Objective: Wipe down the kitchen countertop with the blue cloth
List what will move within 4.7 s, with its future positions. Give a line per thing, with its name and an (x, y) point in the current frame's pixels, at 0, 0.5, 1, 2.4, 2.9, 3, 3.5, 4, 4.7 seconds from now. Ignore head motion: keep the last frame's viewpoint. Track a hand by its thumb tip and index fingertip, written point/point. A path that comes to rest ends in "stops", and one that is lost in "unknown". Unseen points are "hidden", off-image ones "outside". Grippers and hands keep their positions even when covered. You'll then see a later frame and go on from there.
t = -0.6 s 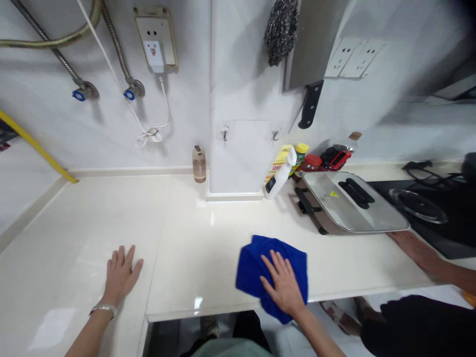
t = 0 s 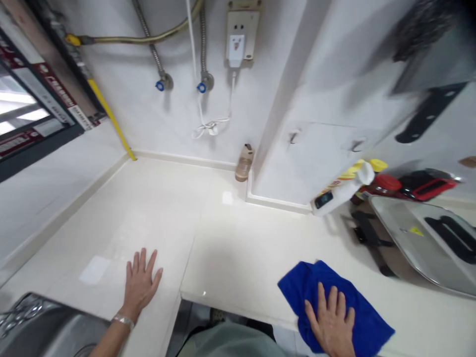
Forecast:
blue cloth: (332, 307) (226, 264) (266, 262) (279, 277) (279, 277) (279, 277) (279, 277) (275, 279) (180, 265)
left hand: (159, 270)/(155, 253) (159, 270)/(155, 253) (158, 267)/(154, 251) (239, 333)/(236, 338) (243, 334)/(243, 345) (242, 328)/(241, 341) (231, 330)/(234, 323) (161, 275)/(160, 260) (147, 275)/(139, 262)
right hand: (310, 304)/(321, 285) (210, 271)/(215, 247) (258, 261)/(259, 244) outside unknown

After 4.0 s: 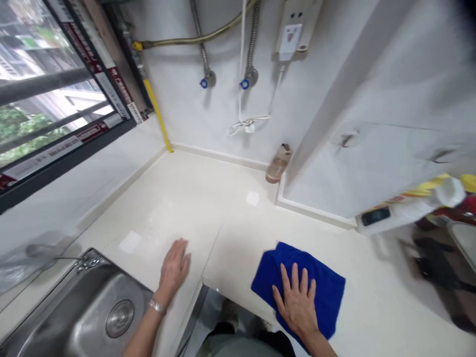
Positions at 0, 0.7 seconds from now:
blue cloth: (299, 290) (203, 252)
left hand: (187, 256)/(187, 244) (175, 254)/(169, 242)
right hand: (276, 287)/(282, 266) (187, 270)/(180, 247)

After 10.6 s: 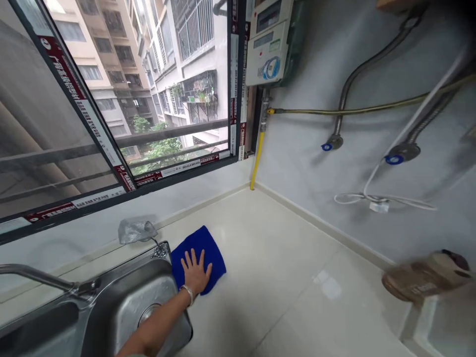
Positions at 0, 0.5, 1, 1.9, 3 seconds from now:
blue cloth: (198, 261) (240, 322) outside (265, 283) (255, 350)
left hand: (209, 266)/(202, 251) (253, 344)/(259, 314) outside (282, 304)/(283, 282) outside/(272, 342)

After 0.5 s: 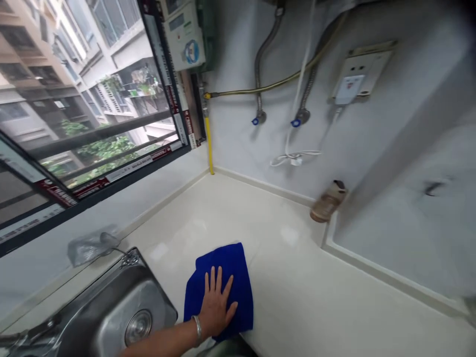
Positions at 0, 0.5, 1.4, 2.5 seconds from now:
blue cloth: (219, 290) (296, 309) (235, 251) (234, 304)
left hand: (233, 301)/(233, 276) (319, 346)/(323, 310) (249, 261)/(248, 244) (246, 320)/(245, 292)

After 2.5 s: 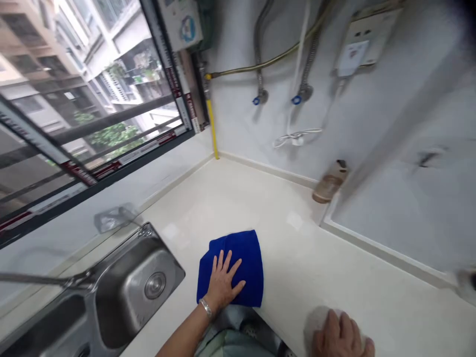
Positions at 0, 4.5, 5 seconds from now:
blue cloth: (231, 270) (174, 230) (168, 216)
left hand: (242, 282)/(242, 260) (180, 228)/(173, 220) (177, 210)/(170, 204)

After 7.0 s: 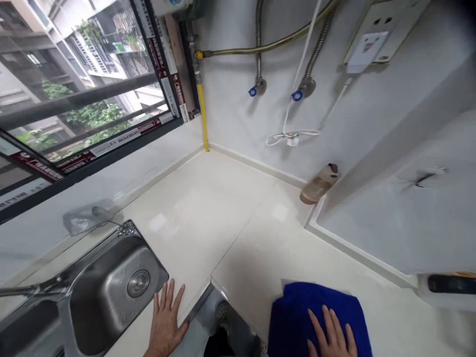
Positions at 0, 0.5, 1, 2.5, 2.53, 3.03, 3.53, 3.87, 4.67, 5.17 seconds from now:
blue cloth: (318, 325) (230, 251) (202, 274) (168, 322) (164, 336) outside outside outside outside outside
left hand: (185, 312)/(183, 287) (187, 323)/(182, 288) (191, 328)/(180, 288) outside outside outside outside outside unknown
right hand: (306, 334)/(308, 308) (221, 254)/(223, 238) (194, 285)/(186, 272) outside/(148, 341) outside/(148, 341) outside outside outside outside outside

